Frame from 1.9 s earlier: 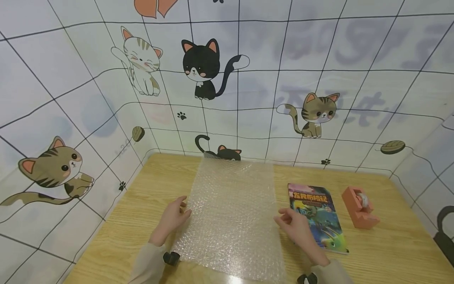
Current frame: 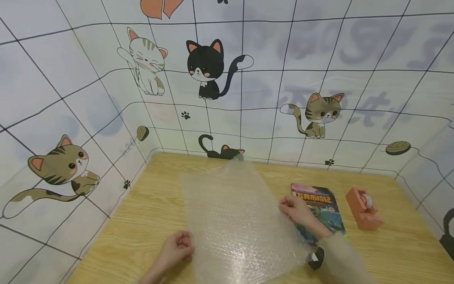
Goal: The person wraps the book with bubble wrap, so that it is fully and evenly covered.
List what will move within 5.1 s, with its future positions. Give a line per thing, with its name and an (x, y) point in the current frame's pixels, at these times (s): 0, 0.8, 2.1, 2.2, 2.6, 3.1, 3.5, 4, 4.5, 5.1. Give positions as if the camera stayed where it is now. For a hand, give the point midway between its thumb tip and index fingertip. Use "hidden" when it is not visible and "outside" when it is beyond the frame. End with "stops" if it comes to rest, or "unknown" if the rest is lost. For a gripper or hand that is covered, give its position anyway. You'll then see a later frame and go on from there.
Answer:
left hand: (195, 244) (200, 245) (195, 233) (198, 228) (221, 212) (256, 198) (281, 194) (300, 194) (304, 198) (309, 195)
right hand: (282, 206) (277, 194) (295, 190) (298, 191) (314, 198) (333, 208) (343, 215) (349, 223) (346, 222) (344, 223)

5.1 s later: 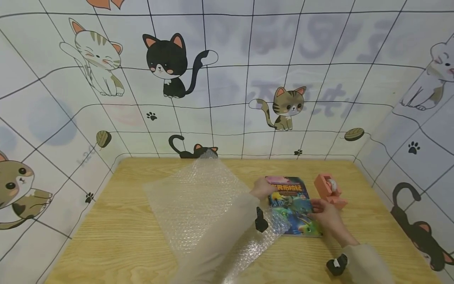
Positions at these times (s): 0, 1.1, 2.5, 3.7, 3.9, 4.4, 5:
colorful paperback book: (292, 205) (296, 202) (288, 193) (235, 192) (225, 194) (211, 204) (209, 210)
left hand: (281, 186) (280, 181) (268, 168) (215, 172) (206, 175) (192, 186) (192, 195)
right hand: (313, 209) (314, 208) (312, 197) (259, 193) (249, 195) (234, 205) (232, 209)

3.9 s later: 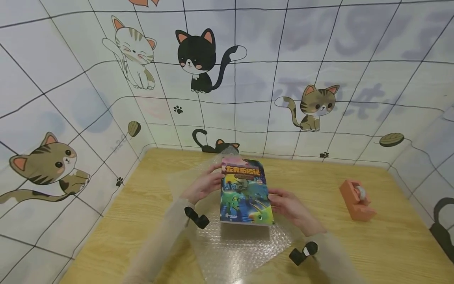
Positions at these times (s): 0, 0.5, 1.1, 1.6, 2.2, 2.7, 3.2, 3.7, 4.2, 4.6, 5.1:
colorful paperback book: (245, 191) (230, 199) (228, 205) (227, 205) (234, 205) stops
left hand: (227, 171) (212, 181) (212, 189) (213, 191) (219, 191) (222, 192) (222, 195) (225, 203) unknown
right hand: (270, 194) (254, 203) (251, 207) (250, 208) (257, 207) (260, 207) (260, 207) (260, 207) (260, 207) (261, 207) (250, 228)

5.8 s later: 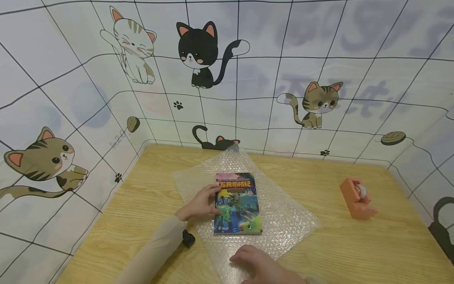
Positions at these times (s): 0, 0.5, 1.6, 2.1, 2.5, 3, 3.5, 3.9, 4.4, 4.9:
right hand: (236, 273) (239, 270) (239, 207) (237, 201) (237, 202) (237, 203) (246, 184) (252, 168) (251, 159) (251, 156)

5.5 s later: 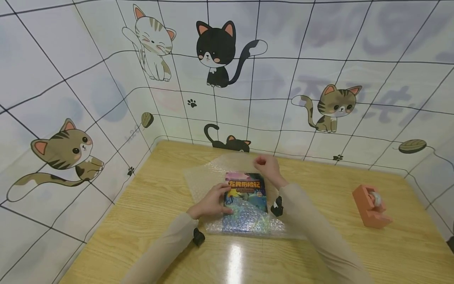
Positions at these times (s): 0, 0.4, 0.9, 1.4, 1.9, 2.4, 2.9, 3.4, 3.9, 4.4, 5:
clear bubble wrap sheet: (244, 200) (245, 202) (245, 203) (245, 203) (246, 203) (246, 203) (246, 203) (246, 203) (242, 202) (236, 201) (235, 202)
right hand: (257, 164) (258, 177) (258, 186) (257, 187) (271, 187) (300, 198) (312, 213) (314, 212) (284, 196) (257, 197) (249, 198)

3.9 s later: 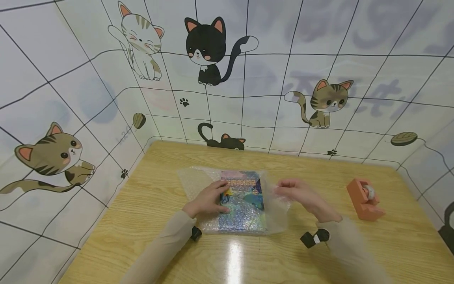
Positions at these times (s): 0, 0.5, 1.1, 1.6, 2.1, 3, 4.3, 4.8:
right hand: (279, 193) (252, 195) (244, 197) (245, 201) stops

